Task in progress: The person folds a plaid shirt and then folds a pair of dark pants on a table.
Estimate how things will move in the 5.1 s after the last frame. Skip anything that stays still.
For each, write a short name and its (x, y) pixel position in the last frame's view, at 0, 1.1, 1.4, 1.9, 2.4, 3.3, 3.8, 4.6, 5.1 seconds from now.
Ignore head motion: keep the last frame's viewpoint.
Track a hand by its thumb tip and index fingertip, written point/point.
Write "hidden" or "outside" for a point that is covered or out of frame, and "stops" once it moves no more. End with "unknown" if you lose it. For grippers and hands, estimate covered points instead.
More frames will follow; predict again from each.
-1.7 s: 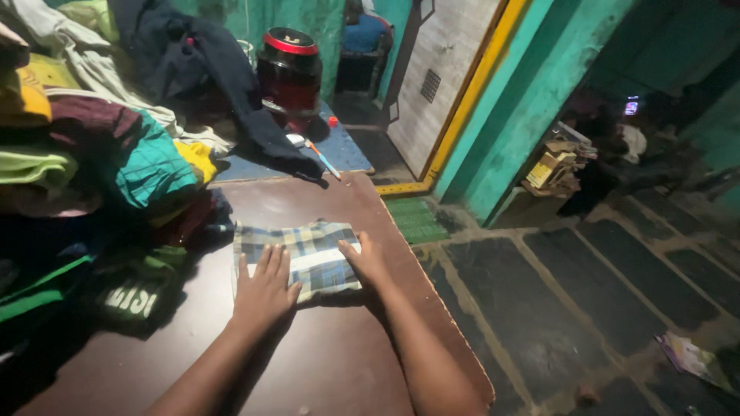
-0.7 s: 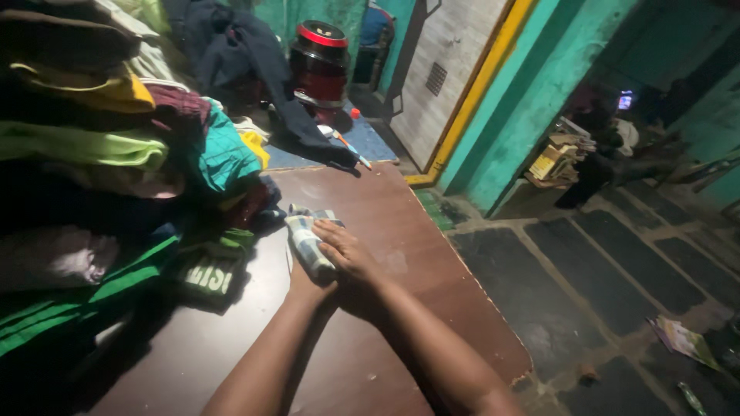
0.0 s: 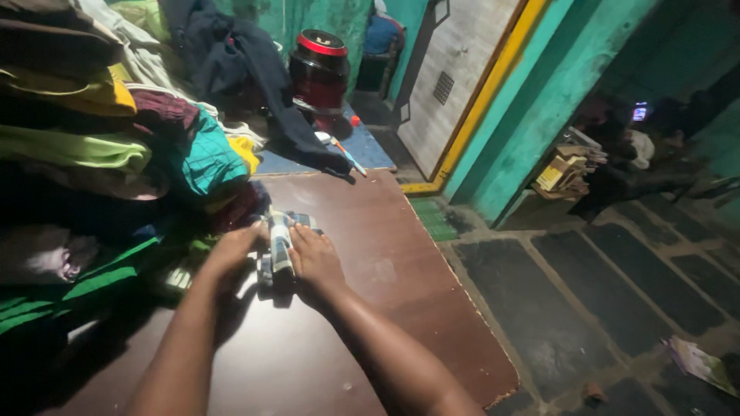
plaid shirt: (281, 246) (275, 239) (220, 219) (228, 258) (227, 259) (231, 251) (228, 248) (201, 261) (201, 261)
left hand: (264, 228)/(267, 231) (266, 232)/(253, 198) (189, 243)/(182, 184) (201, 257)/(178, 222) (193, 265)/(197, 245) (239, 290)/(223, 233) (220, 294)/(206, 235) (322, 262)/(310, 232) (322, 264)/(316, 240)
right hand: (291, 251)/(292, 229) (316, 242)/(313, 222) (318, 247)/(315, 226) (314, 253)/(311, 235) (311, 254)/(309, 240) (311, 260)/(306, 252) (311, 260)/(307, 252) (327, 230)/(327, 222) (346, 203)/(348, 183)

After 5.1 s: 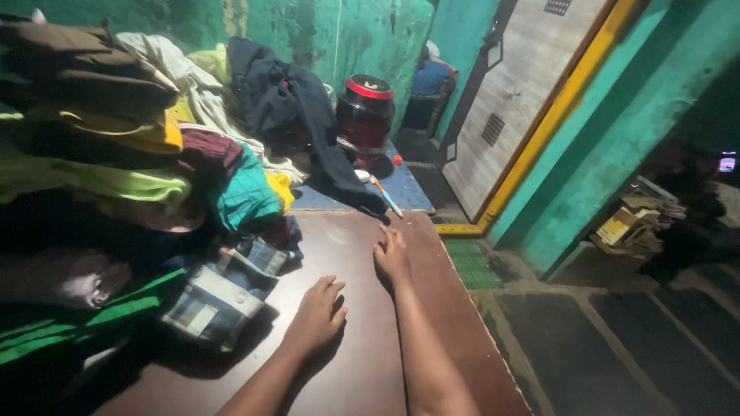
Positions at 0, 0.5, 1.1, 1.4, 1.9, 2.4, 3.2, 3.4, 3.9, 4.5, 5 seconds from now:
dark navy pants: (291, 113) (291, 113) (293, 127) (292, 145) (342, 217) (350, 231) (344, 284) (357, 303) (390, 293) (478, 299) (404, 344)
left hand: (344, 310)/(341, 284) (344, 308)/(343, 286) (343, 302)/(336, 273) (337, 293)/(326, 261) (400, 381)/(432, 364) (338, 335)/(345, 342) (326, 316)/(336, 282) (338, 333)/(363, 304) (329, 299)/(332, 273) (306, 277)/(319, 274) (323, 293)/(328, 282)
right hand: (377, 246)/(381, 226) (372, 231)/(383, 209) (354, 279)/(351, 257) (326, 347)/(326, 340) (412, 271)/(405, 272) (363, 304)/(360, 281) (411, 276)/(420, 255) (411, 272)/(422, 246) (487, 267)/(486, 254) (415, 244)/(401, 174) (449, 303)/(447, 266)

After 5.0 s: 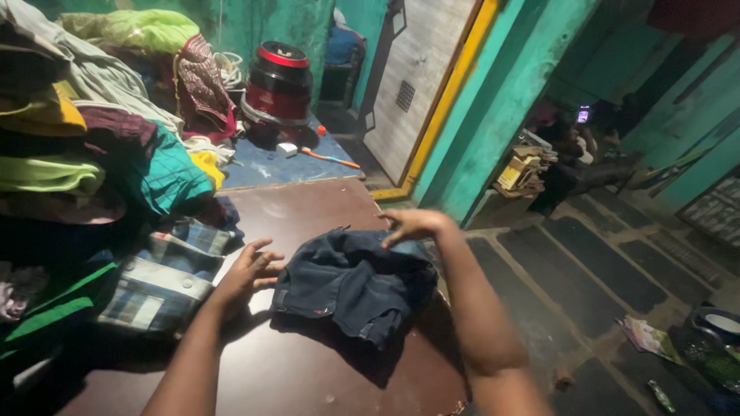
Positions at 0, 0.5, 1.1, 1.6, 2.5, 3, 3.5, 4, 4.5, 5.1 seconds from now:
dark navy pants: (353, 287) (371, 289) (334, 261) (346, 254) (332, 262) (322, 268) (306, 282) (314, 281) (307, 244) (301, 257)
left hand: (268, 257)/(271, 248) (290, 280)/(297, 260) (250, 253)/(234, 236) (257, 261)/(247, 241) (255, 255)/(249, 240) (227, 243)/(241, 238) (247, 255)/(239, 227) (264, 261)/(275, 214) (228, 232)/(202, 203) (224, 238)/(184, 208)
right hand: (386, 247)/(380, 216) (455, 235)/(448, 227) (386, 258)/(385, 249) (333, 348)/(310, 282) unknown

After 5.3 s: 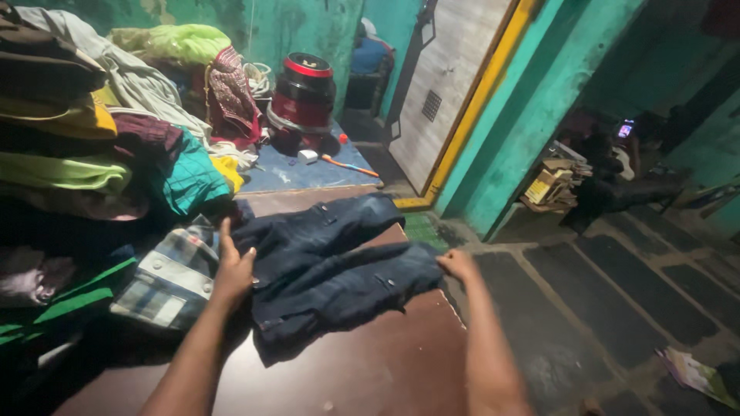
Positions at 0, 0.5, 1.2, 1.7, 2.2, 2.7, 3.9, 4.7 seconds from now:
dark navy pants: (330, 268) (338, 279) (330, 273) (328, 283) (342, 283) (334, 286) (359, 287) (346, 285)
left hand: (254, 251)/(224, 217) (249, 256)/(221, 222) (242, 258)/(251, 230) (263, 265)/(233, 222) (263, 271)/(254, 231) (263, 261)/(243, 230) (280, 339)/(298, 286) (253, 262)/(244, 255)
right hand: (431, 259)/(441, 267) (422, 217)/(427, 206) (406, 232)/(403, 225) (371, 241)/(370, 229) (408, 236)/(418, 221) (396, 223)/(390, 212) (453, 313)/(449, 278) (458, 212)/(471, 188)

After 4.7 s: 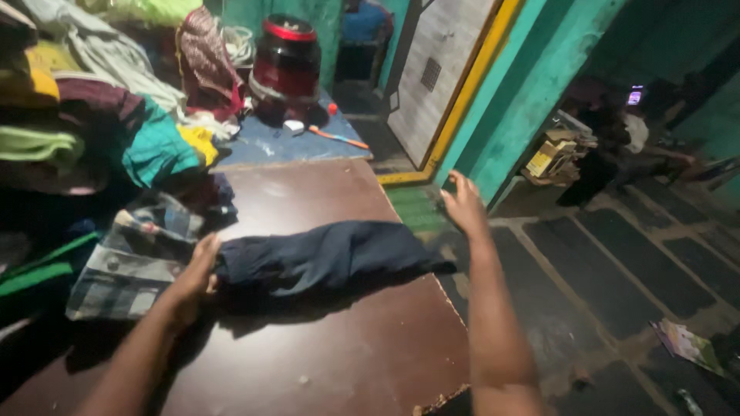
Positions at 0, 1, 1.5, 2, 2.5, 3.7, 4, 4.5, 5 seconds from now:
left hand: (222, 241)/(216, 232) (217, 245)/(238, 251) (233, 260)/(223, 242) (221, 261)/(230, 230) (234, 261)/(251, 243) (237, 256)/(237, 233) stops
right hand: (442, 189)/(456, 164) (269, 241)/(276, 233) (276, 225)/(286, 226) (390, 209)/(395, 212) (379, 224)/(385, 227) (308, 257)/(302, 237) (358, 249)/(365, 225) (432, 272)/(432, 284) (470, 239)/(450, 242)

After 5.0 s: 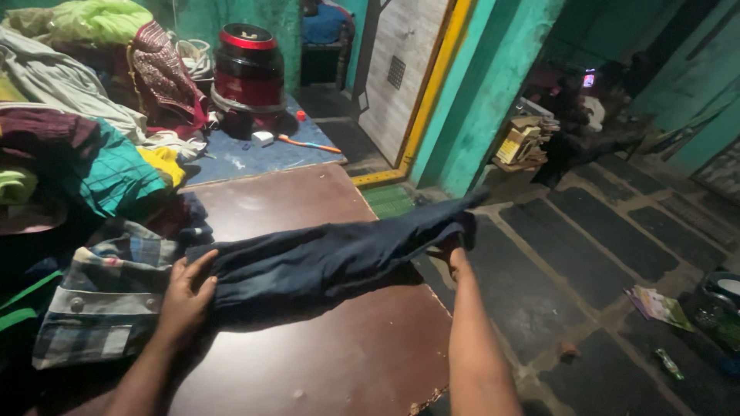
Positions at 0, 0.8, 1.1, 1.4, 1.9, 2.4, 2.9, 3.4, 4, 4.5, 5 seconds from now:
dark navy pants: (318, 266) (304, 272) (306, 272) (308, 272) (304, 272) (296, 266) (296, 266) (305, 256) (296, 263) stops
right hand: (452, 230)/(433, 235) (428, 227)/(418, 239) (401, 245)/(395, 262) (400, 243)/(396, 257) (405, 234)/(403, 243) (416, 231)/(416, 233) (407, 231)/(401, 248) (449, 207)/(447, 200) (399, 233)/(395, 255) (400, 233)/(393, 258) (390, 241)/(384, 258)

